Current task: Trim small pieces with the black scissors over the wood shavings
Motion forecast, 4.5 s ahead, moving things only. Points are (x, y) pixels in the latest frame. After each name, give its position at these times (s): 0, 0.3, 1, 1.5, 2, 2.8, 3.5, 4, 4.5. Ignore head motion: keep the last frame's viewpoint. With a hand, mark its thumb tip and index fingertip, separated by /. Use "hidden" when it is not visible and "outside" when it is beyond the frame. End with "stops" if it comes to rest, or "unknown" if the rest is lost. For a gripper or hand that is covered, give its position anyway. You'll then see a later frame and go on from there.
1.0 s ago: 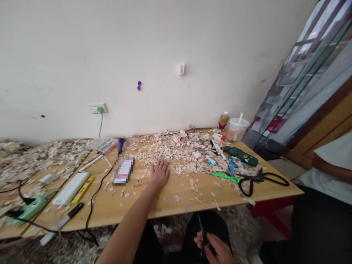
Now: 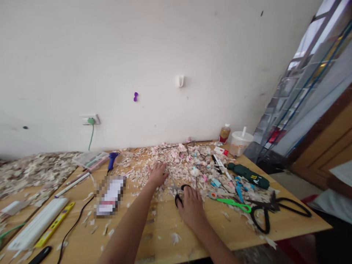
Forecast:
small black-handled scissors: (178, 194) (178, 194) (166, 183) (185, 178) (185, 179) (177, 180) (176, 180) (181, 180) (167, 176)
small pale shaving piece: hidden (154, 161) (150, 171) hidden hidden hidden hidden hidden hidden
left hand: (166, 170)/(166, 164) (156, 163)/(157, 161) (149, 172)/(151, 169) (158, 175)/(158, 169) (164, 168)/(167, 166) (163, 175)/(166, 173) (164, 174)/(166, 172) (157, 169)/(157, 168) (153, 168)/(152, 167)
right hand: (180, 198)/(182, 188) (179, 197)/(182, 189) (167, 188)/(171, 180) (181, 179)/(186, 175) (182, 178)/(185, 177) (176, 185)/(174, 181) (175, 185)/(174, 183) (179, 176)/(178, 176) (168, 180)/(168, 174)

